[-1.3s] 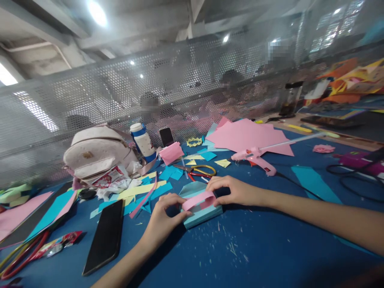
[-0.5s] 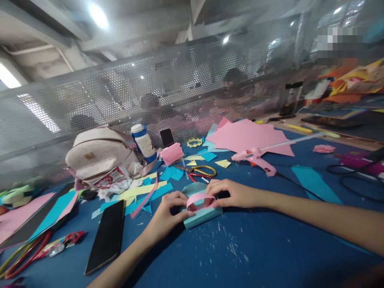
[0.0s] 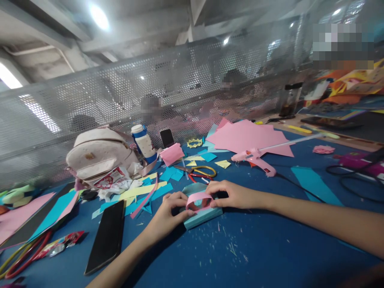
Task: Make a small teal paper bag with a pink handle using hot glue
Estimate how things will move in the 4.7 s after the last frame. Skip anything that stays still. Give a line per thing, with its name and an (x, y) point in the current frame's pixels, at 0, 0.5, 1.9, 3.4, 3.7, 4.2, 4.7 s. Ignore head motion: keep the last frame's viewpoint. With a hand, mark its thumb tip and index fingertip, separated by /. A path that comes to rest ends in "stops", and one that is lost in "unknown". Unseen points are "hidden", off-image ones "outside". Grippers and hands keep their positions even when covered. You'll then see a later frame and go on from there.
pink paper handle strip: (199, 196) (199, 198) (199, 201) (201, 222) (201, 223) (202, 225) (203, 225)
left hand: (196, 211)/(197, 213) (196, 211)/(199, 214) (189, 208)/(191, 212) (189, 229)/(192, 217) (189, 230)/(191, 218) (189, 231)/(193, 222) (190, 221)/(189, 222)
right hand: (210, 206)/(208, 205) (210, 208)/(207, 206) (212, 214)/(207, 213) (217, 216)/(211, 215) (218, 216)/(214, 216) (218, 214)/(213, 218) (213, 209)/(210, 212)

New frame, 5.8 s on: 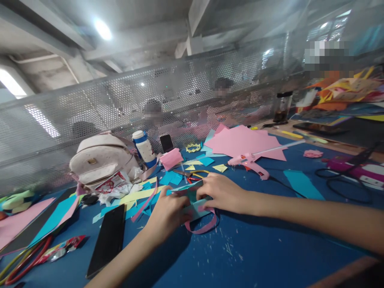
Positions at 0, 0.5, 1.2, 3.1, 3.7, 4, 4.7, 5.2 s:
teal paper bag: (192, 201) (192, 196) (190, 192) stops
pink paper handle strip: (203, 230) (202, 219) (210, 233) (169, 250) (168, 256) stops
pink hot glue gun: (248, 162) (248, 162) (248, 162) hidden (225, 200) stops
left hand: (186, 212)/(188, 210) (185, 203)/(184, 204) (186, 208)/(182, 211) (184, 214)/(187, 216) (184, 217)/(188, 220) stops
right hand: (203, 207)/(201, 201) (205, 196)/(202, 196) (219, 214)/(221, 215) unknown

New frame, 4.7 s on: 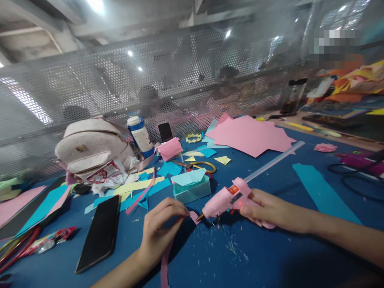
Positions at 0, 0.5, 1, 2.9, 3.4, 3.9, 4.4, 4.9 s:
teal paper bag: (191, 186) (191, 186) (191, 186) (191, 186) (191, 186) (190, 178) (191, 183) (191, 182)
pink paper handle strip: (165, 258) (164, 258) (164, 258) (158, 261) (184, 209) (178, 191) (153, 209) (135, 204)
pink hot glue gun: (233, 198) (235, 196) (235, 197) (255, 152) (259, 153) stops
left hand: (184, 215)/(189, 219) (182, 215)/(188, 218) (182, 214)/(188, 217) (183, 207)/(187, 210) (187, 205)/(187, 206) (180, 186)/(178, 187) (179, 188)/(177, 187) (181, 188)/(179, 183)
right hand: (236, 207)/(253, 218) (238, 205)/(250, 213) (237, 206)/(253, 216) (261, 158)/(260, 160) (228, 195)/(218, 193) (194, 175)/(189, 173) (193, 179)/(189, 177) (194, 179)/(189, 177)

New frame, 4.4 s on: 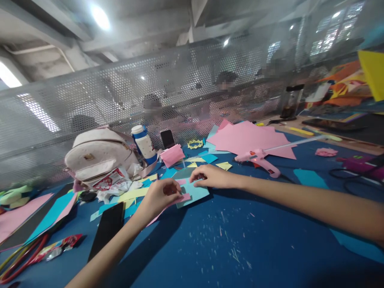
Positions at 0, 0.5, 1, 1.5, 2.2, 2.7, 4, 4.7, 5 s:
teal paper bag: (193, 190) (193, 188) (193, 188) (193, 189) (193, 190) (192, 190) (189, 187) (189, 187) (188, 183)
pink paper handle strip: (157, 216) (139, 211) (138, 212) (138, 213) (138, 213) (137, 214) (137, 213) (137, 214) (174, 197)
left hand: (182, 195)/(180, 193) (184, 195)/(181, 190) (185, 197)/(182, 191) (182, 198)/(182, 196) (181, 197)/(186, 200) (182, 196)/(187, 199) (187, 195)/(184, 189) (185, 193)/(183, 190) (178, 185)/(178, 182)

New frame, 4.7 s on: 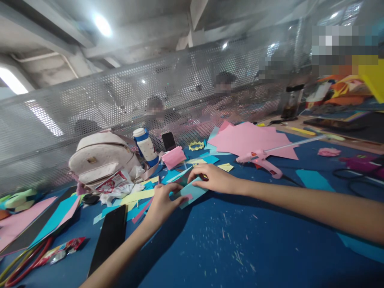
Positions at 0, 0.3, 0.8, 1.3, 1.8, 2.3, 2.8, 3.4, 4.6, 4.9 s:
teal paper bag: (191, 189) (190, 185) (190, 186) (189, 188) (188, 189) (181, 183) stops
pink paper handle strip: (139, 216) (176, 199) (140, 217) (139, 216) (138, 217) (167, 203) (168, 203) (137, 217) stops
small pale paper scrap: hidden hidden hidden hidden hidden hidden (199, 185) (190, 194) stops
left hand: (187, 195)/(184, 192) (179, 187)/(179, 184) (183, 193)/(177, 187) (185, 196)/(182, 193) (185, 196)/(176, 201) (179, 190)/(166, 197) (180, 190)/(167, 198) (187, 192)/(179, 200) stops
right hand: (194, 184)/(189, 183) (196, 180)/(192, 180) (197, 180)/(194, 180) (196, 184)/(193, 183) (195, 177)/(193, 177) (208, 183)/(210, 185) (203, 182)/(202, 186) (194, 194)/(196, 195) stops

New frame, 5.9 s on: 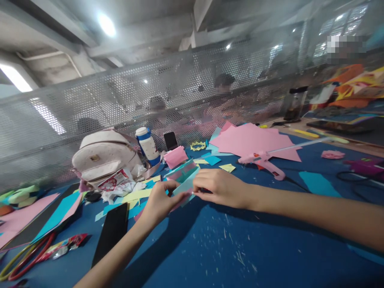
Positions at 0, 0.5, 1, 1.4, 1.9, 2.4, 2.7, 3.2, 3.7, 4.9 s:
teal paper bag: (184, 182) (183, 182) (183, 182) (181, 174) (182, 178) (183, 181) (196, 190) (197, 189) (194, 186) (140, 149)
pink paper handle strip: (139, 215) (139, 216) (139, 216) (174, 198) (169, 209) (172, 208) (145, 225) (144, 225) (143, 212) (162, 180)
small pink paper bag: (175, 158) (175, 158) (175, 158) (175, 158) (175, 158) (175, 158) (175, 158) (181, 155) (194, 145) (192, 148)
left hand: (189, 189)/(180, 199) (190, 191)/(180, 201) (191, 192)/(181, 202) (183, 184)/(178, 193) (187, 188)/(184, 193) (188, 189)/(181, 198) (195, 199)/(190, 207) (194, 199)/(189, 205) (192, 195)/(188, 201) (151, 161)/(151, 157)
right hand: (197, 193)/(200, 195) (195, 192)/(199, 194) (195, 191)/(199, 192) (199, 181)/(200, 183) (196, 183)/(193, 184) (195, 183)/(189, 181) (186, 154)/(179, 150) (183, 143)/(181, 144) (197, 133)/(193, 135) (168, 178)/(165, 200)

